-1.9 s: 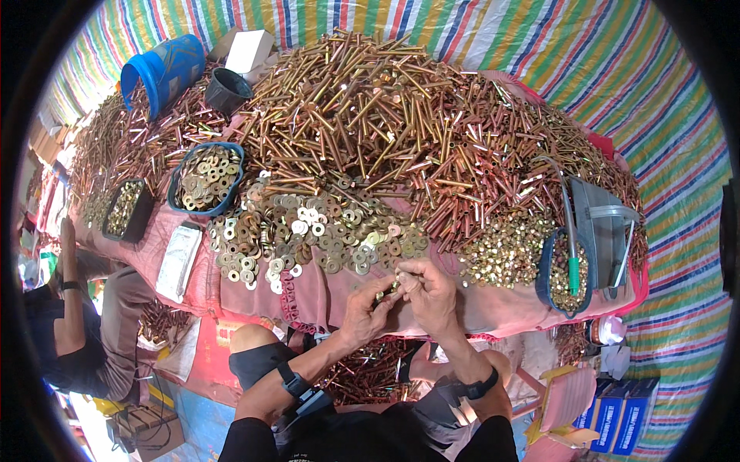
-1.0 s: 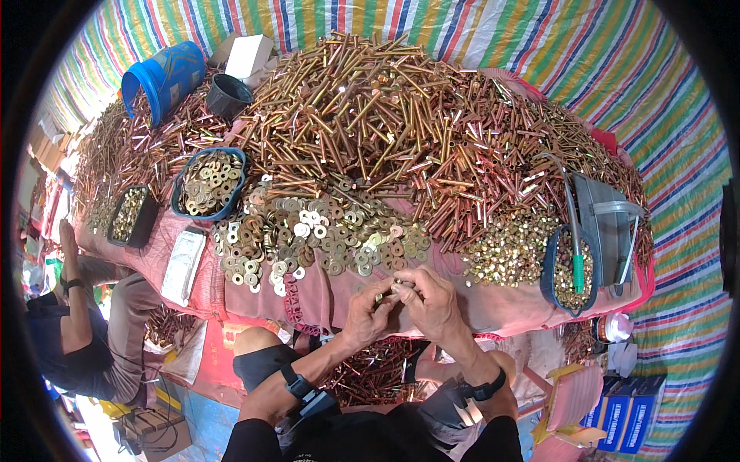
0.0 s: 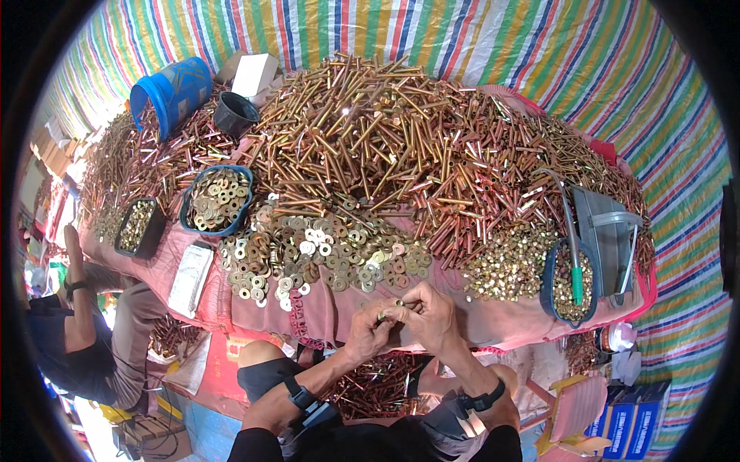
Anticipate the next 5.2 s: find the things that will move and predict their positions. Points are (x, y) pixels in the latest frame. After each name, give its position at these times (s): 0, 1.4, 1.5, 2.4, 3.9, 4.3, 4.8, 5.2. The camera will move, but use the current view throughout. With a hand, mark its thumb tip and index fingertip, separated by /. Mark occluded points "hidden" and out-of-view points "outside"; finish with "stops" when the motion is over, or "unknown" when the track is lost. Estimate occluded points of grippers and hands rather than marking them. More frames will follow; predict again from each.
brass expansion bolt: (404, 305) (418, 303) (414, 346) hidden hidden hidden hidden hidden
brass expansion bolt: (382, 316) (373, 314) (367, 313) (379, 306) (386, 316) (386, 313) (386, 310) (389, 337)
left hand: (393, 316)/(399, 303) (395, 313)/(399, 299) (391, 310)/(389, 289) (393, 308)/(395, 301) (391, 322)/(396, 312) (388, 318)/(393, 310) (389, 318)/(388, 317) (397, 346)/(400, 336)
right hand: (391, 312)/(401, 299) (410, 306)/(416, 301) (406, 322)/(410, 319) (435, 294)/(432, 291) (382, 323)/(387, 308) (383, 320)/(387, 308) (384, 318)/(390, 301) (401, 301)/(401, 305)

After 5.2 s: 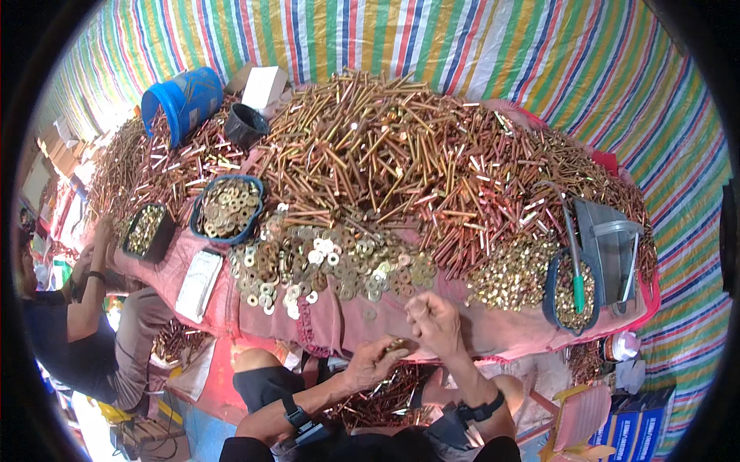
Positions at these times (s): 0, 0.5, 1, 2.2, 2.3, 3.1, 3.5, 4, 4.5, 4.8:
brass expansion bolt: (394, 345) (393, 365) hidden hidden hidden hidden hidden hidden hidden hidden
left hand: (402, 354)/(405, 345) (389, 377)/(392, 371) (358, 370)/(357, 363) (353, 305)/(357, 300) (354, 306)/(358, 301) (360, 311)/(362, 308) (358, 310)/(360, 308) (358, 309)/(359, 306) (365, 305)/(367, 302) (368, 302)/(369, 301)
right hand: (407, 310)/(406, 314) (408, 346)/(396, 345) (405, 363)/(407, 358) (318, 230)/(317, 192) (319, 229)/(319, 192) (319, 225)/(320, 207) (310, 226)/(318, 209) (308, 229)/(317, 208) (309, 232)/(323, 214) (322, 239)/(332, 224)

